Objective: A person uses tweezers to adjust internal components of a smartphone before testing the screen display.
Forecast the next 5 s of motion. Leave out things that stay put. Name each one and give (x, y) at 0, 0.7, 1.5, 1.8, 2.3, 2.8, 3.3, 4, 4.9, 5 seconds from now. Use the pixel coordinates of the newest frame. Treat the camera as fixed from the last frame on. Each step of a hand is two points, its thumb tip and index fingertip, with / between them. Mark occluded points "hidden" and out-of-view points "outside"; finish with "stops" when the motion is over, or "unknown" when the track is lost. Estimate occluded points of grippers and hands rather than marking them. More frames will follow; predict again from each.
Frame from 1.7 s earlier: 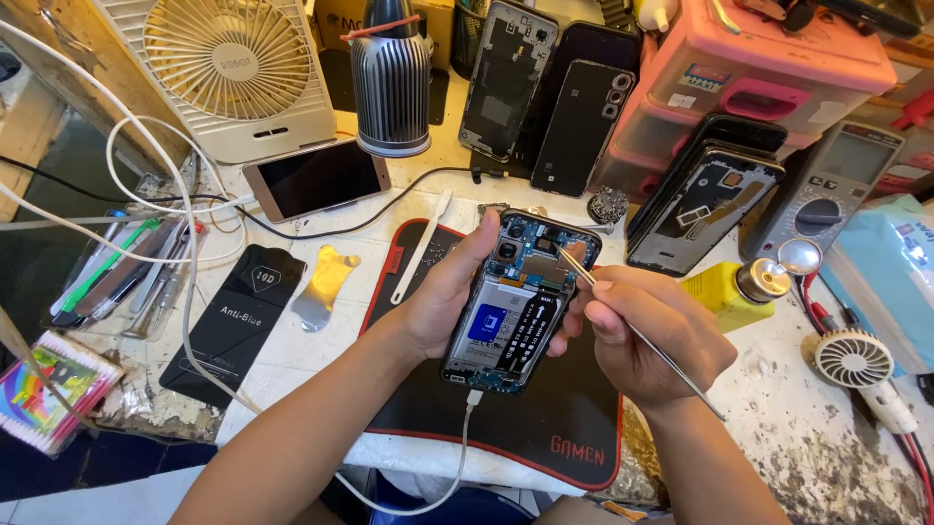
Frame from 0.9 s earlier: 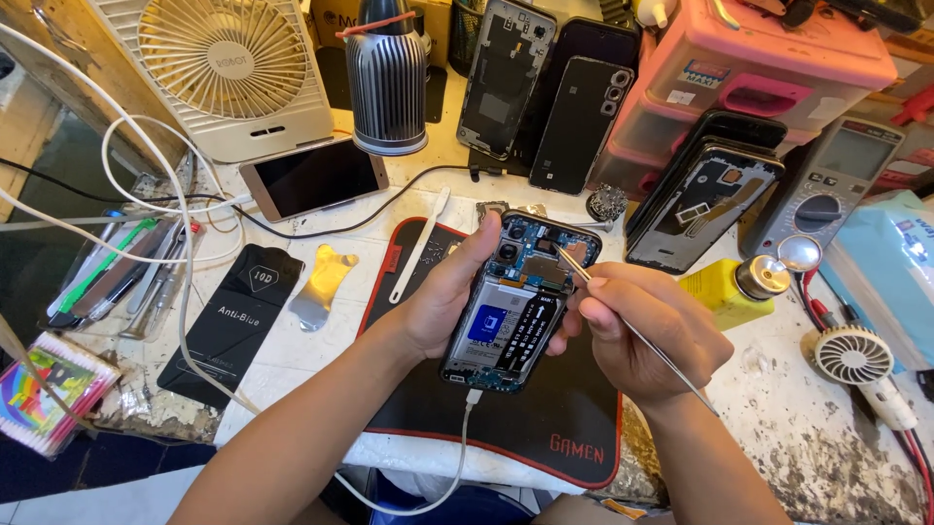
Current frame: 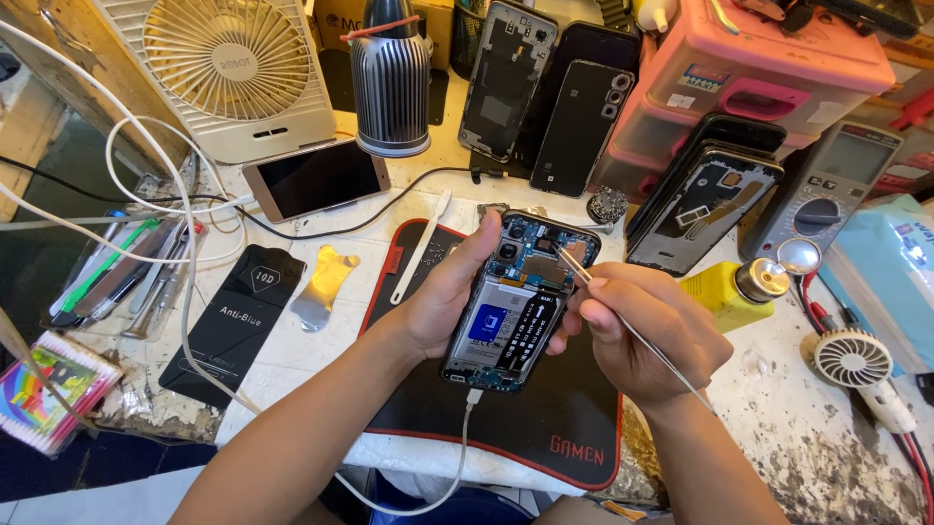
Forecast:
black smartphone with exposed internals: (518, 302) (518, 300) (520, 300) (520, 300) (508, 286) (474, 252) (478, 255) (489, 272) (522, 214) (517, 219)
metal tweezers: (638, 331) (636, 329) (636, 329) (636, 329) (671, 320) (586, 243) (601, 221) hidden (575, 332) (575, 331)
left hand: (491, 217)/(588, 270) (493, 216)/(590, 266) (492, 223)/(587, 273) (491, 221)/(585, 269) (476, 196)/(577, 248) (437, 166)/(522, 201) (449, 170)/(531, 208) (500, 184)/(499, 224) (456, 183)/(485, 133) (455, 179)/(502, 133)
right hand: (579, 308)/(588, 292) (579, 309)/(587, 295) (572, 305)/(581, 289) (571, 306)/(580, 290) (614, 302)/(621, 284) (560, 261)/(568, 272) (572, 231)/(597, 270) (508, 286)/(508, 287) (552, 256)/(538, 290) (556, 258)/(537, 289)

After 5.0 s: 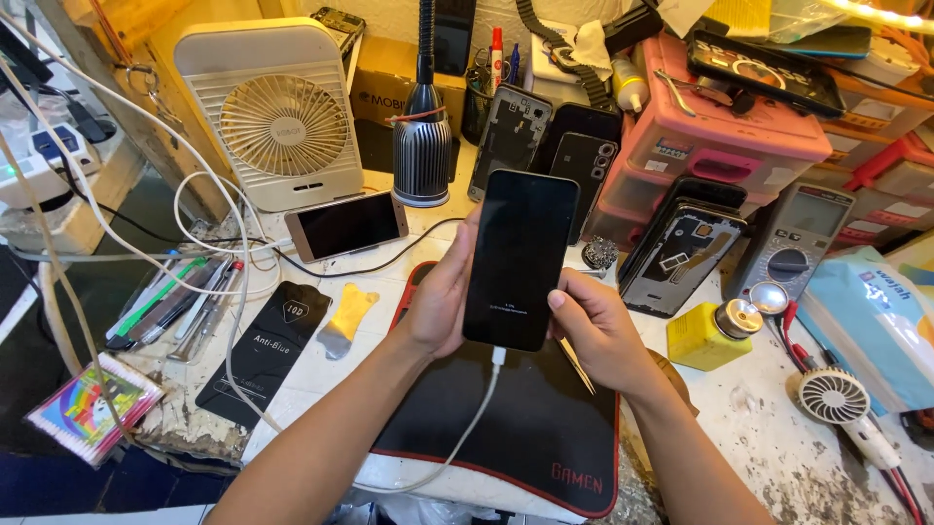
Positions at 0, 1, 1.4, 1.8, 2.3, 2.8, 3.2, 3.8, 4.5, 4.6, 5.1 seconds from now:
black smartphone with exposed internals: (520, 260) (494, 271) (485, 268) (484, 278) (485, 281) (480, 291) stops
left hand: (470, 227)/(507, 191) (446, 212)/(531, 263) (438, 204)/(521, 261) (449, 211)/(521, 279) (456, 223)/(520, 256) (451, 233)/(527, 279) (456, 230)/(528, 284) (451, 228)/(528, 290) stops
right hand: (553, 292)/(537, 319) (569, 280)/(560, 326) (551, 244)/(562, 239) (550, 293)/(552, 281) (548, 311)/(548, 294) (508, 331)/(523, 332) (508, 332)/(522, 336) stops

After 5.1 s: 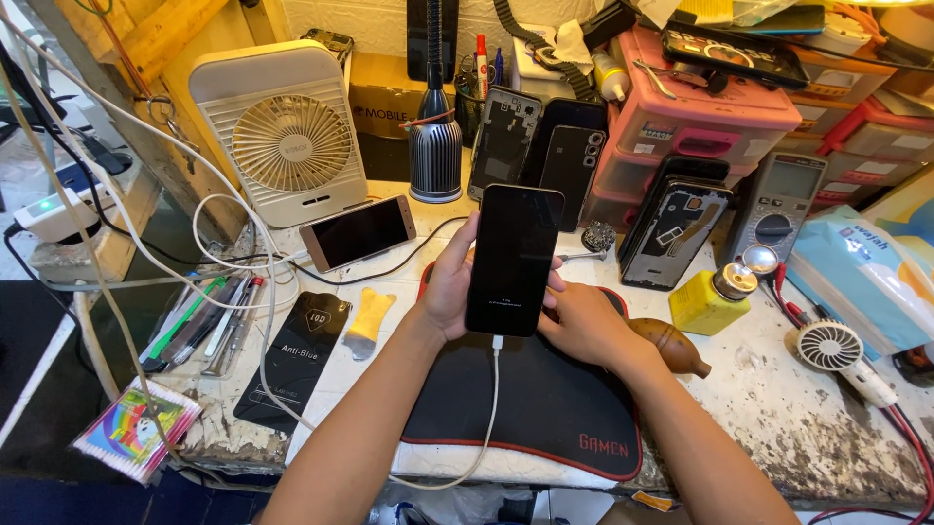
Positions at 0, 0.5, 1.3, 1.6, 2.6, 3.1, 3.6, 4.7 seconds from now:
left hand: (477, 210)/(555, 257) (480, 210)/(556, 257) (535, 272)/(552, 258) (530, 260)/(553, 260) stops

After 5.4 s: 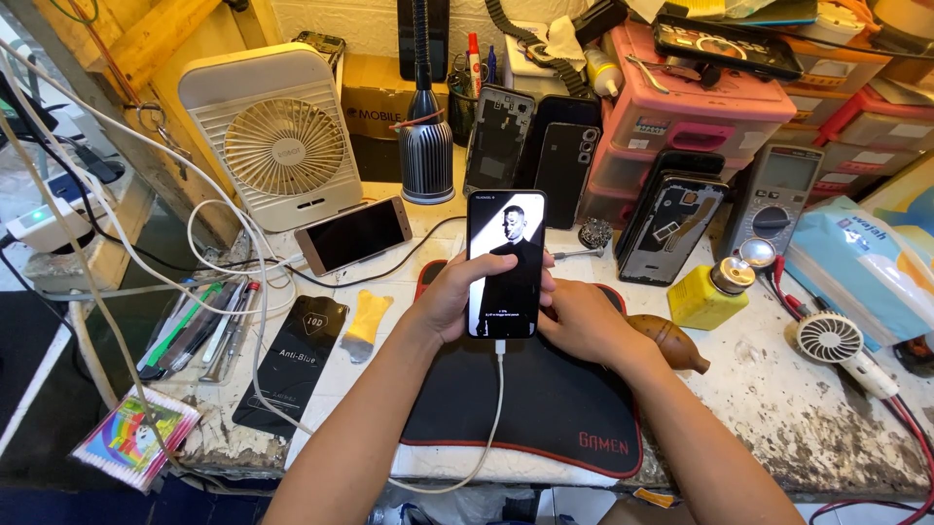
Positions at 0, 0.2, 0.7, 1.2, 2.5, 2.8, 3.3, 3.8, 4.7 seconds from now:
metal tweezers: hidden hidden hidden hidden (569, 324) (563, 303) stops
left hand: (527, 262)/(545, 251) (527, 260)/(544, 252) (528, 259)/(547, 251) (525, 261)/(547, 252) (477, 213)/(541, 237) (455, 219)/(527, 224) (460, 224)/(524, 222) stops
right hand: (523, 306)/(538, 316) (524, 306)/(537, 316) (523, 307)/(538, 316) (522, 308)/(537, 318) (583, 273)/(566, 253) (574, 300)/(550, 255) (580, 294)/(550, 249) (572, 296)/(547, 248) (571, 294)/(551, 250)

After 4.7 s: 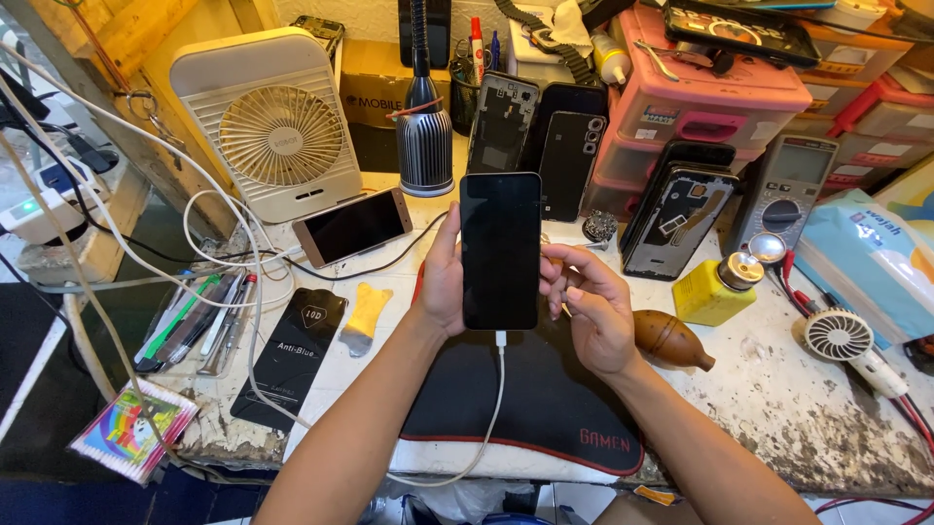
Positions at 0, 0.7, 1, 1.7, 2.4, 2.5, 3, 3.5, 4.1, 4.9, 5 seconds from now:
black smartphone with exposed internals: (501, 251) (497, 254) (497, 254) (499, 253) (499, 252) (499, 251) (498, 253) (491, 256) (487, 265) stops
left hand: (455, 212)/(522, 212) (458, 206)/(532, 233) (460, 205)/(537, 239) (464, 201)/(536, 240) (463, 198)/(537, 238) (463, 197)/(536, 238) (462, 196)/(535, 235) (449, 200)/(535, 242) (450, 199)/(524, 253) (447, 202)/(520, 253) (443, 207)/(512, 247)
right hand: (572, 291)/(551, 245) (534, 304)/(559, 322) (533, 305)/(559, 323) (536, 306)/(559, 322) (537, 308)/(560, 327) (537, 307)/(560, 326) (537, 307)/(558, 325) (534, 308)/(557, 325) (551, 289)/(564, 302) (543, 283)/(547, 264) (536, 297)/(542, 287)

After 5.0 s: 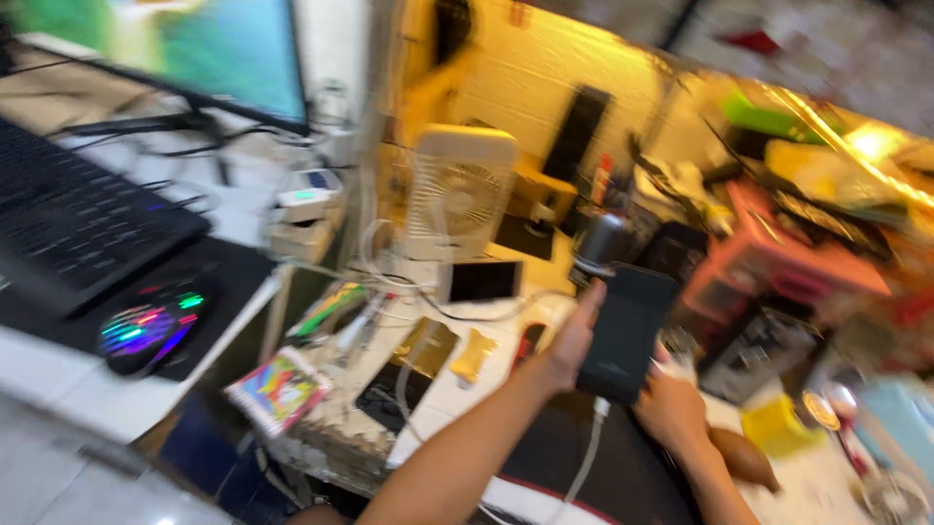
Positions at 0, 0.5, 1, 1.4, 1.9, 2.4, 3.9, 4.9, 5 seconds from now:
black smartphone with exposed internals: (625, 334) (639, 338) (647, 333) (634, 330) (638, 330) (642, 330) (655, 350) (645, 354) (646, 356)
left hand: (603, 282)/(654, 328) (619, 294)/(673, 320) (622, 285)/(682, 326) (609, 283)/(676, 316) (613, 283)/(680, 321) (617, 279)/(680, 323) (642, 300)/(688, 343) (634, 307)/(680, 343) (636, 310)/(680, 344)
right hand: (633, 383)/(633, 377) (632, 383)/(644, 404) (637, 381)/(651, 409) (639, 382)/(656, 410) (638, 383)/(654, 409) (636, 383)/(653, 409) (683, 362)/(693, 321) (690, 362)/(683, 336) (691, 362)/(682, 338)

